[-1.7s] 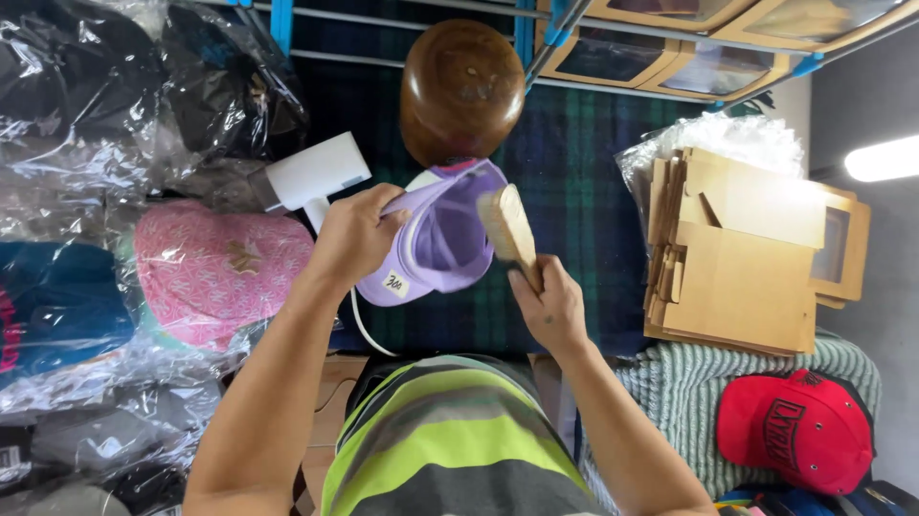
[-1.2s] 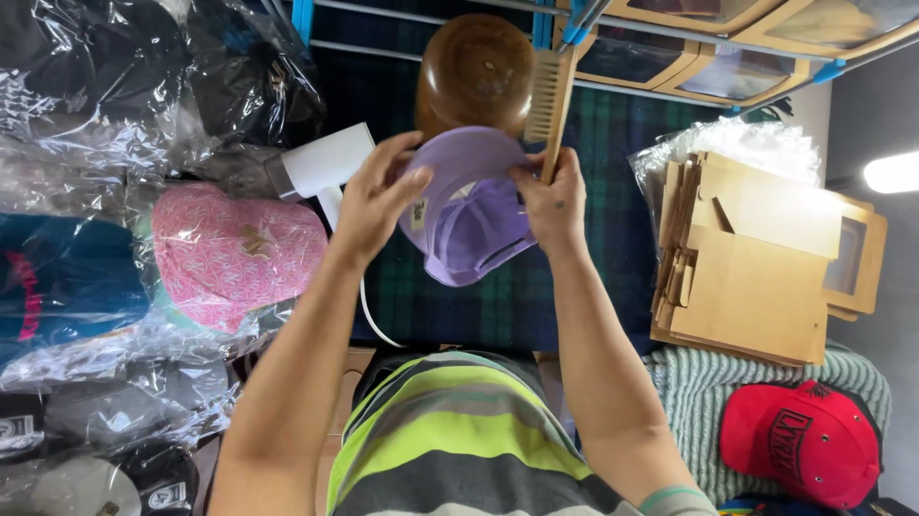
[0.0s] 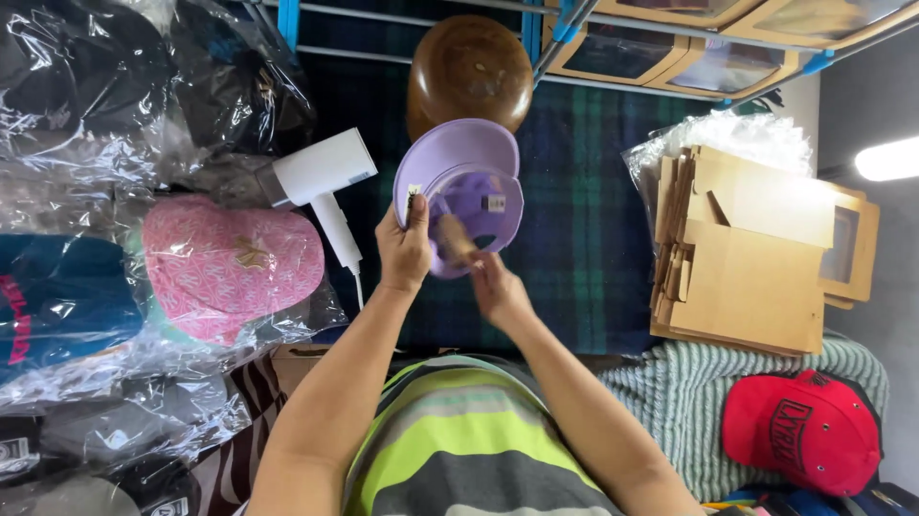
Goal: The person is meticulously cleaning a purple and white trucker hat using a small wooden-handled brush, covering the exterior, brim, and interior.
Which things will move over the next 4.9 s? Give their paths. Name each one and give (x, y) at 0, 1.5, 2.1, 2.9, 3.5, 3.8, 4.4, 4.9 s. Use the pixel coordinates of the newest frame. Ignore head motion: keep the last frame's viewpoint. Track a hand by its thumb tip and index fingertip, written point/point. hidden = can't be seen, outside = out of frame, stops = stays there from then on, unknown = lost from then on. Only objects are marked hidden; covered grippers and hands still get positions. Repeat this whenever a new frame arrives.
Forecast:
purple and white trucker hat: (459, 193) (469, 191) (461, 199) (457, 211) (454, 238) (463, 240) (476, 210) (493, 180)
wooden-handled brush: (459, 244) (449, 244) (500, 219) (465, 279) (461, 236) (459, 235) (480, 231) (480, 236)
left hand: (422, 199)/(425, 187) (425, 205)/(423, 190) (423, 205)/(421, 188) (453, 147)/(438, 149) (471, 171)/(460, 169) (480, 180)/(470, 179) (480, 157)/(459, 161) (473, 152)/(469, 148)
right hand: (471, 270)/(470, 258) (457, 274)/(459, 267) (500, 252)/(504, 241) (497, 296)/(496, 291) (503, 256)/(489, 248) (496, 258)/(490, 255) (506, 264)/(501, 250) (501, 270)/(493, 247)

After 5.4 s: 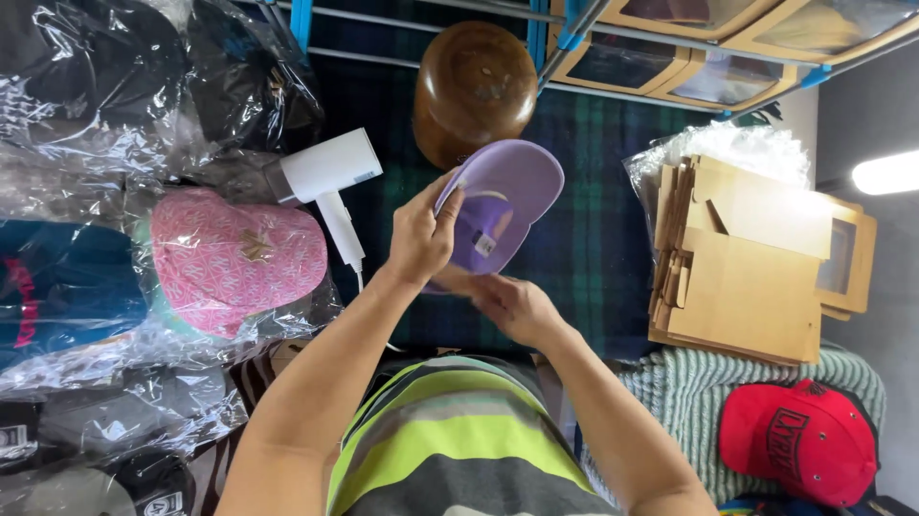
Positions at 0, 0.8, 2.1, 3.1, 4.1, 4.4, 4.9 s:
purple and white trucker hat: (491, 208) (485, 189) (480, 180) (448, 224) (471, 203) (444, 181) (444, 199)
wooden-handled brush: (462, 282) (466, 247) (476, 215) (461, 245) (458, 281) (523, 235) (469, 244)
left hand: (460, 187)/(463, 173) (455, 166)/(456, 162) (457, 150)/(457, 150) (455, 151)/(445, 151) (474, 140)/(459, 144) (390, 180)/(386, 156) (395, 207)/(390, 185)
right hand: (474, 299)/(477, 284) (488, 272)/(481, 259) (495, 244)/(505, 248) (492, 270)/(490, 259) (477, 301)/(469, 288) (548, 267)/(545, 252) (483, 269)/(483, 257)

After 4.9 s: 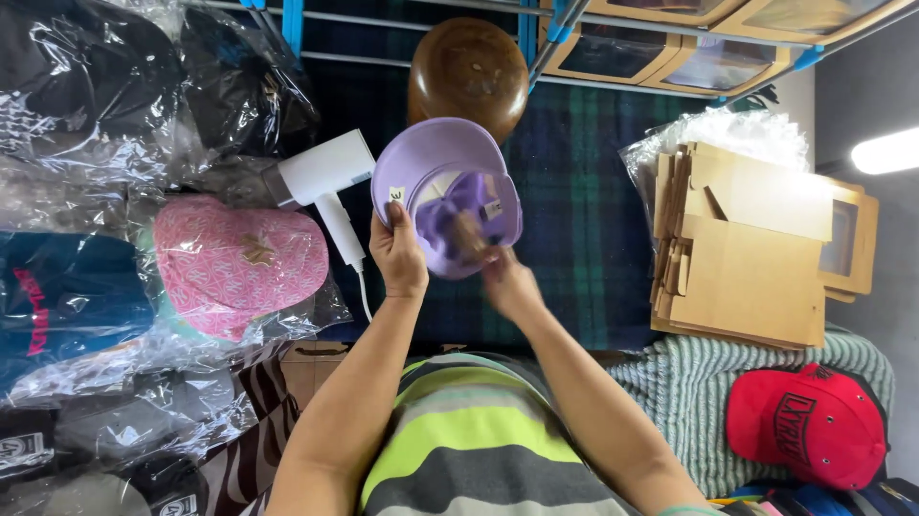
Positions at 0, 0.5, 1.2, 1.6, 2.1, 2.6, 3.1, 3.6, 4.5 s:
purple and white trucker hat: (447, 196) (451, 200) (472, 187) (424, 193) (459, 227) stops
wooden-handled brush: (472, 241) (481, 222) (458, 222) (538, 219) (536, 165) (518, 184) (470, 221) (496, 199) (453, 227)
left hand: (398, 206)/(393, 184) (400, 222)/(402, 205) (425, 197)/(419, 178) (374, 204)/(369, 193) (417, 287)/(381, 268) (434, 250)/(421, 235) (436, 255)/(425, 232) (423, 250)/(417, 218) (426, 240)/(423, 210)
right hand: (486, 265)/(487, 254) (493, 258)/(497, 246) (471, 252)/(471, 235) (533, 250)/(549, 258) (532, 206)/(546, 202) (518, 228)/(521, 226) (495, 254)/(495, 247) (501, 230)/(509, 228) (470, 254)/(468, 236)

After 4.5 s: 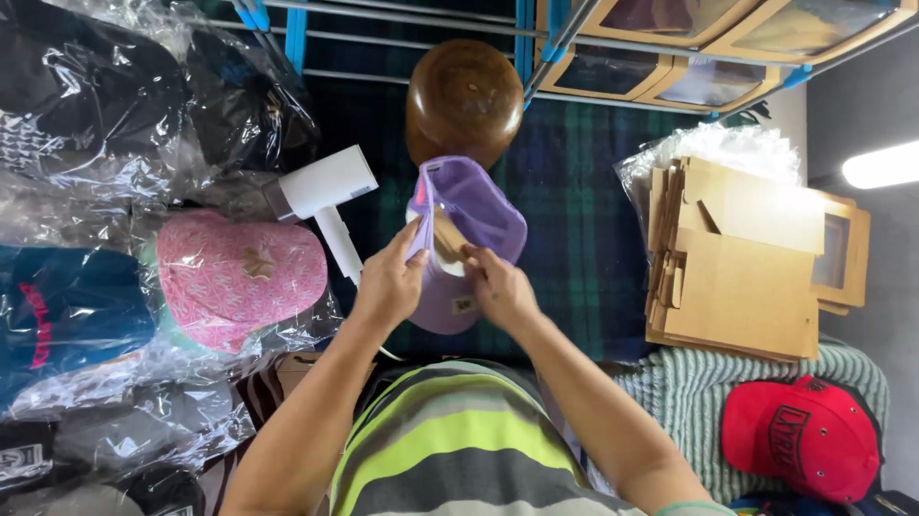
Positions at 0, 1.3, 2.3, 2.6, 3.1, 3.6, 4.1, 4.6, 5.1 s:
purple and white trucker hat: (462, 241) (449, 198) (435, 194) (446, 224) (472, 250) (459, 239) (468, 242) (477, 213) (472, 200)
wooden-handled brush: (451, 239) (441, 233) (509, 239) (536, 227) (454, 223) (537, 189) (514, 154) (490, 169) (444, 269)
left hand: (424, 253)/(421, 223) (427, 239)/(405, 210) (370, 190)/(369, 183) (402, 228)/(390, 201) (444, 276)/(421, 223) (424, 263)/(396, 219) (437, 275)/(388, 224) (410, 222)/(420, 213) (399, 218)/(403, 223)
right hand: (467, 267)/(465, 249) (456, 280)/(468, 250) (523, 269)/(528, 258) (535, 268)/(554, 253) (488, 266)/(471, 251) (539, 228)/(557, 193) (515, 196)/(538, 168) (503, 206)/(513, 172) (469, 289)/(459, 261)

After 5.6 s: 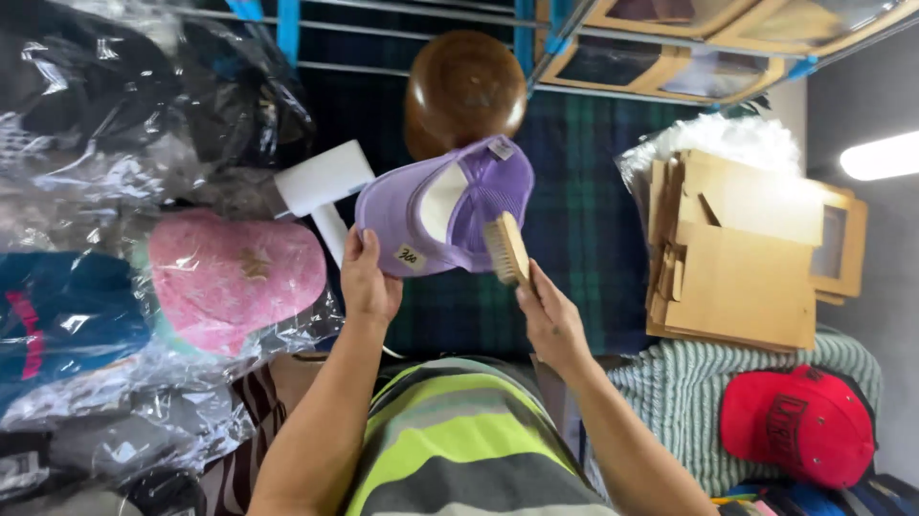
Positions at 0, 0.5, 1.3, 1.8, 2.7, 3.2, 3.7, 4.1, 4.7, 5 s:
purple and white trucker hat: (445, 209) (451, 209) (440, 208) (472, 185) (438, 187) (466, 214) (476, 253) (483, 192) (468, 107) (463, 128)
wooden-handled brush: (508, 252) (485, 227) (539, 201) (556, 125) (543, 236) (565, 224) (575, 222) stops
left hand: (366, 229)/(368, 216) (385, 223)/(384, 207) (394, 166)/(391, 153) (452, 160)/(445, 147) (394, 171)/(396, 163) (416, 179)/(419, 182) (437, 229)/(426, 220) (438, 168)/(425, 141) (426, 37)/(423, 23) (426, 38)/(423, 48)
right hand: (520, 293)/(531, 265) (496, 262)/(501, 247) (529, 246)/(550, 243) (516, 166)/(539, 176) (560, 270)/(552, 257) (557, 249)/(575, 238) (562, 279)/(554, 267) (542, 192)/(544, 179) (533, 64)/(523, 51) (513, 50)/(513, 62)

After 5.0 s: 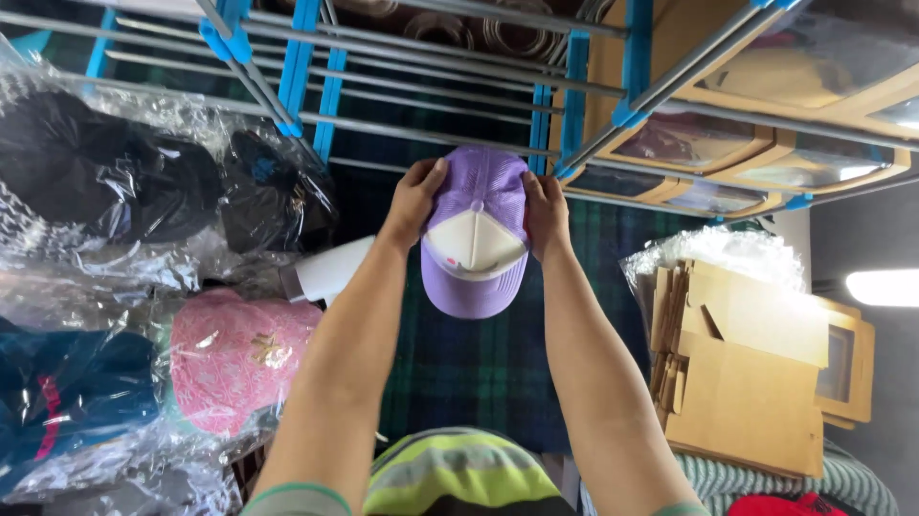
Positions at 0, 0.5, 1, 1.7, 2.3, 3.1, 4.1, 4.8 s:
purple and white trucker hat: (475, 234) (475, 292) (468, 318) stops
wooden-handled brush: (577, 325) (577, 325) (577, 325) (577, 325) (577, 325) (577, 325) (517, 304) (541, 317)
round wooden hat block: (475, 215) (473, 249) (470, 285) hidden hidden hidden hidden hidden
left hand: (447, 157)/(445, 160) (432, 236)/(427, 227) (434, 281)/(433, 251) (400, 313)/(395, 297) (414, 344)/(407, 326) (426, 272)/(424, 248) (416, 370)/(410, 358) (406, 341)/(383, 315)
right hand: (526, 174)/(525, 179) (531, 235)/(515, 239) (514, 278)/(512, 252) (543, 287)/(537, 280) (502, 352)/(510, 329) (507, 260)/(494, 244) (533, 351)/(533, 323) (540, 359)/(554, 333)

